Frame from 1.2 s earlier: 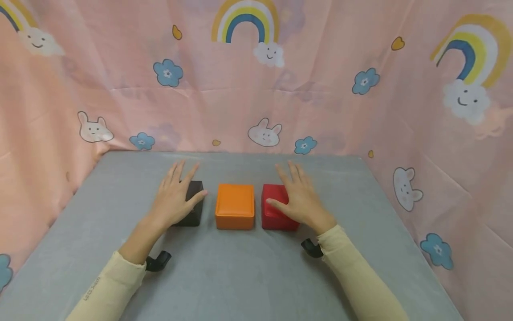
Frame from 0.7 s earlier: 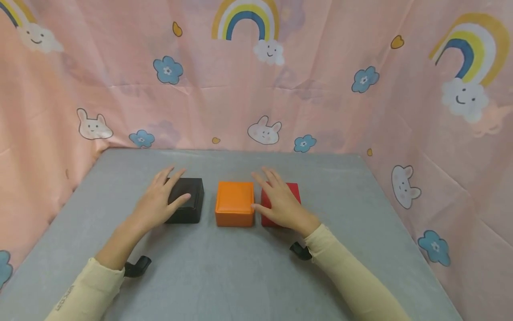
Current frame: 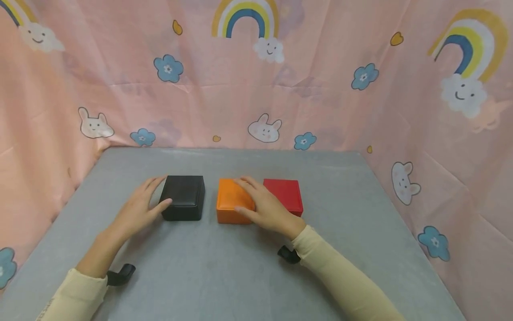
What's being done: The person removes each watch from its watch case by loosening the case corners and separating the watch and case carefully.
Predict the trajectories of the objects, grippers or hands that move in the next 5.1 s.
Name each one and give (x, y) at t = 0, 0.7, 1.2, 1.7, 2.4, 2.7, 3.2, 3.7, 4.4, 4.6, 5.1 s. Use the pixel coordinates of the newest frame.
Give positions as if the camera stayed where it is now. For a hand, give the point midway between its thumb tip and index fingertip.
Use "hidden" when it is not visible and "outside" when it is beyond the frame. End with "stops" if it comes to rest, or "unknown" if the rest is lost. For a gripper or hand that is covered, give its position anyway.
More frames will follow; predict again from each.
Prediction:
right hand: (241, 195) (209, 207) (203, 212) (203, 207) (203, 203) (203, 201) (203, 199) (205, 201) stops

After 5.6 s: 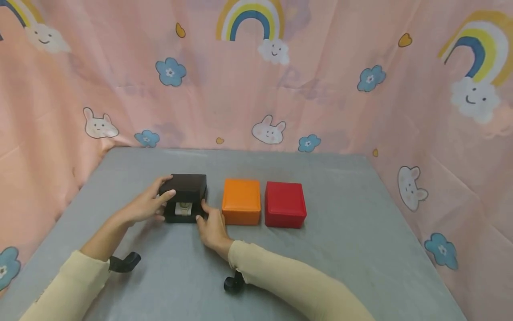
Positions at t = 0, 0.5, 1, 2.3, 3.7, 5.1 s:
cream-strap wristwatch: (184, 209) (184, 209) (184, 209) (184, 209) (184, 209) (186, 197)
white watch cushion: (181, 209) (181, 209) (181, 209) (181, 209) (181, 209) (184, 199)
left hand: (184, 183) (183, 172) (181, 159) (174, 165) (184, 199) (193, 196)

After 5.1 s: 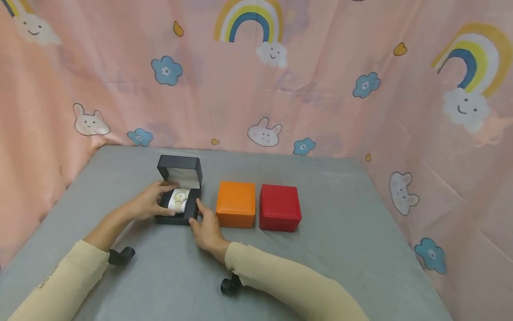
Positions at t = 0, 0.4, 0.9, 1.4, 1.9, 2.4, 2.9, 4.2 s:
cream-strap wristwatch: (180, 199) (180, 199) (180, 200) (178, 197) (173, 195) (170, 192) (169, 194) (178, 198)
white watch cushion: (178, 201) (178, 200) (178, 200) (177, 199) (172, 197) (170, 195) (169, 196) (176, 200)
left hand: (187, 198) (187, 200) (187, 200) (184, 197) (179, 195) (176, 192) (175, 194) (184, 199)
right hand: (202, 207) (202, 207) (203, 207) (204, 207) (203, 206) (202, 206) (201, 202) (186, 199)

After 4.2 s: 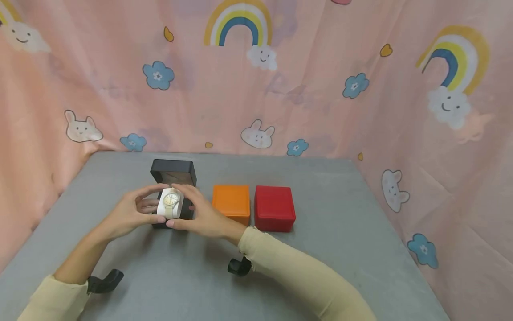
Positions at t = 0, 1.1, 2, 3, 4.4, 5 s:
cream-strap wristwatch: (171, 201) (175, 200) (178, 201) (180, 203) stops

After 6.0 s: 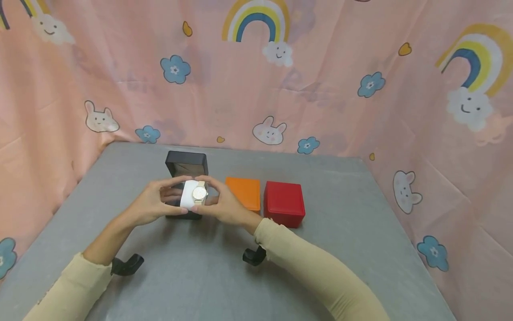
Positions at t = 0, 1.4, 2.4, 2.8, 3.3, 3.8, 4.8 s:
cream-strap wristwatch: (200, 193) (204, 195) (217, 201) (216, 202) (211, 209) (206, 218) (203, 229)
right hand: (201, 193) (212, 181) (221, 188) (221, 189) (216, 195) (212, 204) (210, 215)

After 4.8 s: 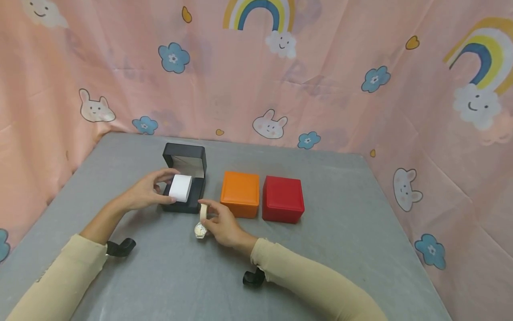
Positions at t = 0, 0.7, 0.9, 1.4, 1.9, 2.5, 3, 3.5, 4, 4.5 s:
right hand: (208, 210) (206, 214) (205, 218) (205, 220) (207, 220) (210, 219) (211, 220) (212, 219) stops

